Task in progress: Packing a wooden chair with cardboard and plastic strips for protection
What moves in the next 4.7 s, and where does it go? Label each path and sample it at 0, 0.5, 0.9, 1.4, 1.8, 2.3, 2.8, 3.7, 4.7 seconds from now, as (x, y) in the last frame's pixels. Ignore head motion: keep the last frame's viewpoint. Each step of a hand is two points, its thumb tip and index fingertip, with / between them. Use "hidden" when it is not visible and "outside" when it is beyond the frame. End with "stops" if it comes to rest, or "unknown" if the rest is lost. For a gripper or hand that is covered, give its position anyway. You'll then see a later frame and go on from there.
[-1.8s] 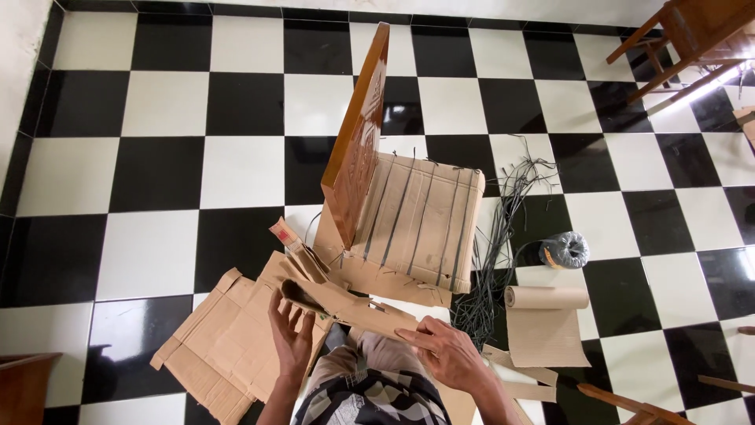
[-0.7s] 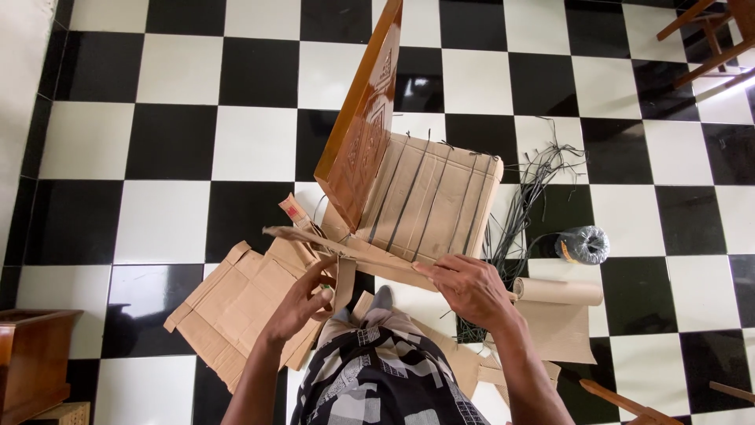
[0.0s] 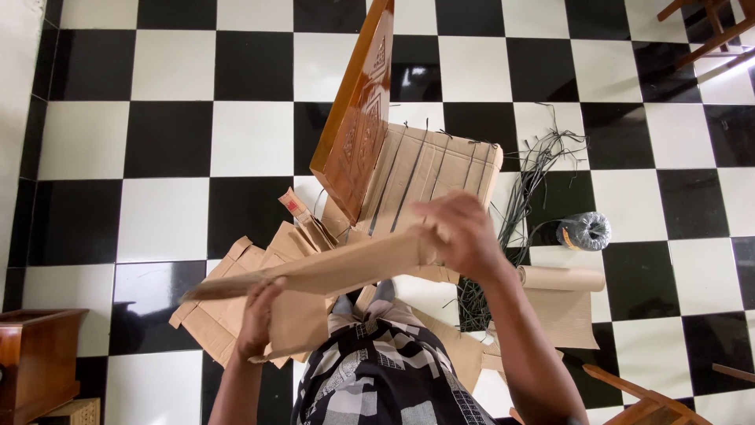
folded cardboard sleeve: (313, 277) (248, 270) (229, 271) (263, 244) (312, 177) (336, 137) (307, 144) (308, 147) (351, 196)
left hand: (281, 283)/(285, 279) (163, 304)/(172, 291) (145, 328)/(154, 311) (161, 298)/(159, 279) (251, 223)/(259, 205) (331, 159)/(330, 149) (301, 169)/(292, 148) (295, 166)/(298, 156) (355, 275)/(354, 246)
right hand: (417, 227)/(414, 211) (413, 216)/(410, 207) (391, 231)/(383, 221) (386, 243)/(380, 232) (388, 263)/(384, 253) (388, 289)/(383, 280) (398, 284)/(392, 275) (392, 283)/(385, 274) (360, 299)/(366, 260)

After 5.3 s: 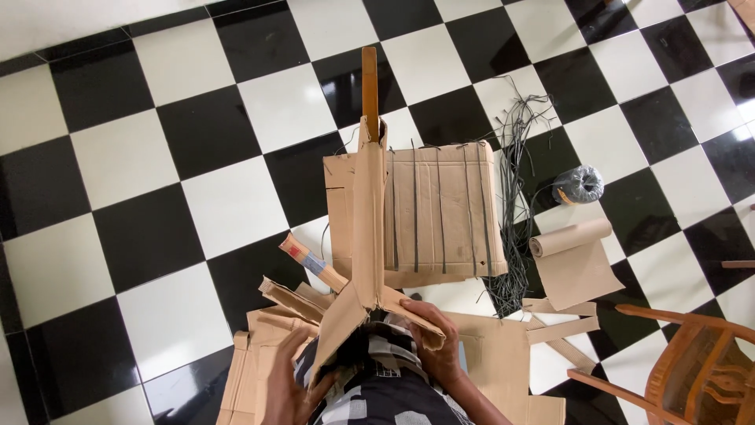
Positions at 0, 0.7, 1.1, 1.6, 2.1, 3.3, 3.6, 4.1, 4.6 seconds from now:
folded cardboard sleeve: (367, 242) (370, 175) (367, 172) (368, 174) (369, 169) (364, 168) (362, 163) (367, 160) (341, 141)
left hand: (337, 378)/(308, 332) (338, 265)/(341, 245) (343, 266)/(343, 239) (363, 298)/(353, 247) (368, 313)/(358, 254) (342, 225)/(367, 242) (377, 266)/(351, 219) (383, 293)/(363, 255) (344, 301)/(342, 286)
right hand: (406, 325)/(403, 304) (400, 247)/(399, 236) (391, 242)/(392, 230) (372, 306)/(389, 238) (372, 285)/(385, 240) (356, 281)/(378, 247) (378, 281)/(377, 239) (389, 313)/(388, 302) (429, 328)/(434, 324)

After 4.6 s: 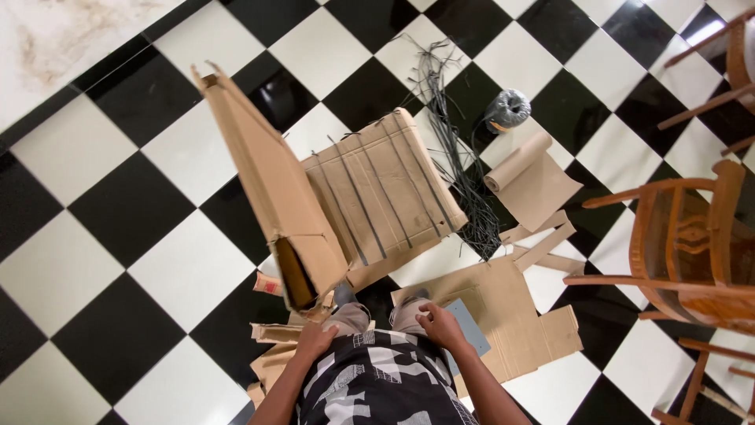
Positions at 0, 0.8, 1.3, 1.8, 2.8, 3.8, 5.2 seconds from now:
left hand: (336, 327)/(330, 313) (349, 313)/(343, 305) (366, 304)/(359, 300) (375, 294)/(370, 292) (384, 257)/(378, 255) (424, 265)/(421, 262) (442, 215)/(431, 203)
right hand: (418, 318)/(423, 312) (468, 358)/(464, 359) (480, 371)/(476, 371) (468, 378)/(463, 380) (462, 346)/(456, 350) (510, 321)/(507, 323) (486, 256)/(484, 252)

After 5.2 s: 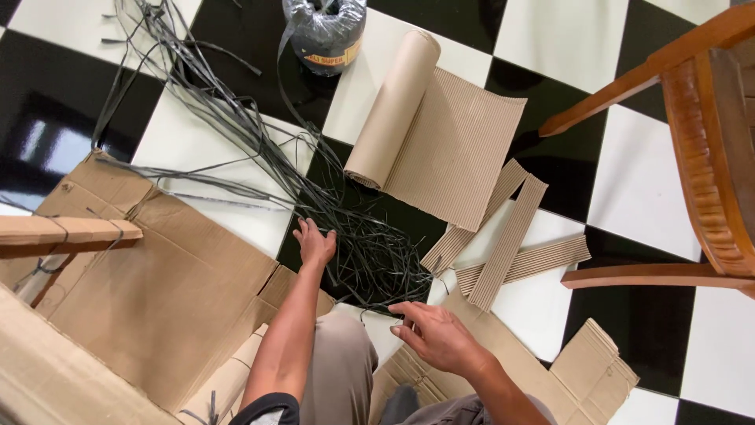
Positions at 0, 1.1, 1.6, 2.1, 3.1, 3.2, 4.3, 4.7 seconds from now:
bunch of black plastic strips: hidden (287, 170) (286, 189) (289, 185) (289, 178) (290, 180) (169, 236) hidden
left hand: (331, 232)/(308, 219) (326, 222)/(318, 226) (309, 238)/(311, 236) (329, 233)/(322, 239) (324, 235)/(319, 237) (323, 234)/(319, 240) outside unknown
right hand: (396, 326)/(393, 310) (388, 358)/(379, 335) (384, 348)/(378, 327) (386, 351)/(379, 328) (387, 347)/(380, 325) (387, 344)/(380, 323) (326, 424)/outside unknown

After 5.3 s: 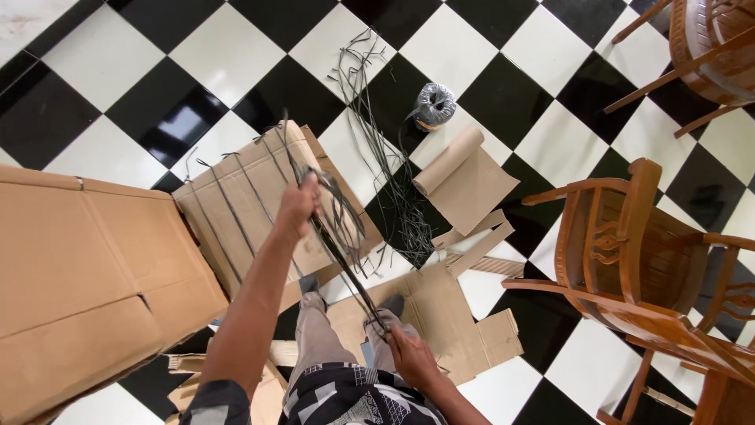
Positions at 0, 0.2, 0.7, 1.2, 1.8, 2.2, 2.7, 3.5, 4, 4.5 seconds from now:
bunch of black plastic strips: (330, 242) (307, 215) (296, 235) (324, 232) (339, 240) (340, 240) (333, 242) stops
single black plastic strip: hidden hidden hidden hidden hidden hidden (390, 314) (408, 357) (348, 396) (224, 366)
left hand: (310, 175)/(321, 184) (272, 134)/(273, 121) (269, 187)/(248, 194) (350, 290)/(354, 295) (362, 291)/(361, 294) (366, 296)/(366, 297) (379, 306)/(374, 310) (401, 382)/(397, 378) outside (157, 422)/(179, 411)
right hand: (390, 336)/(388, 333) (386, 323)/(385, 323) (378, 316)/(380, 320) (374, 312)/(373, 324) (391, 312)/(389, 313) (400, 314)/(402, 306) (404, 321)/(400, 325) (422, 337)/(415, 318) (379, 359)/(380, 355) (286, 340)/(289, 346)

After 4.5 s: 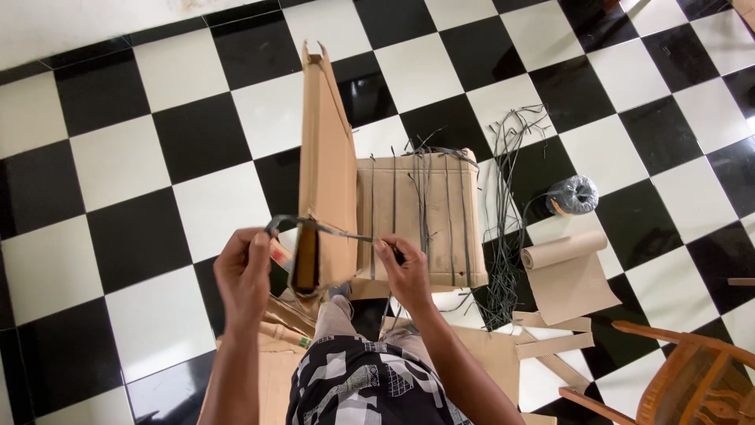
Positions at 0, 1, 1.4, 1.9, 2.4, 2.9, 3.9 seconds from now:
single black plastic strip: (324, 228) (350, 60) (368, 78) (364, 131) (366, 190) (366, 241) (358, 275)
left hand: (260, 233)/(276, 237) (311, 76)/(319, 75) (339, 96)/(343, 99) (335, 153)/(339, 164) (322, 260)/(329, 262) (331, 294)/(335, 297) (356, 280)/(345, 265)
right hand: (377, 242)/(373, 249) (384, 92)/(379, 88) (375, 108)/(372, 108) (370, 166)/(365, 159) (373, 253)/(363, 242) (362, 303)/(365, 287) (363, 271)/(364, 266)

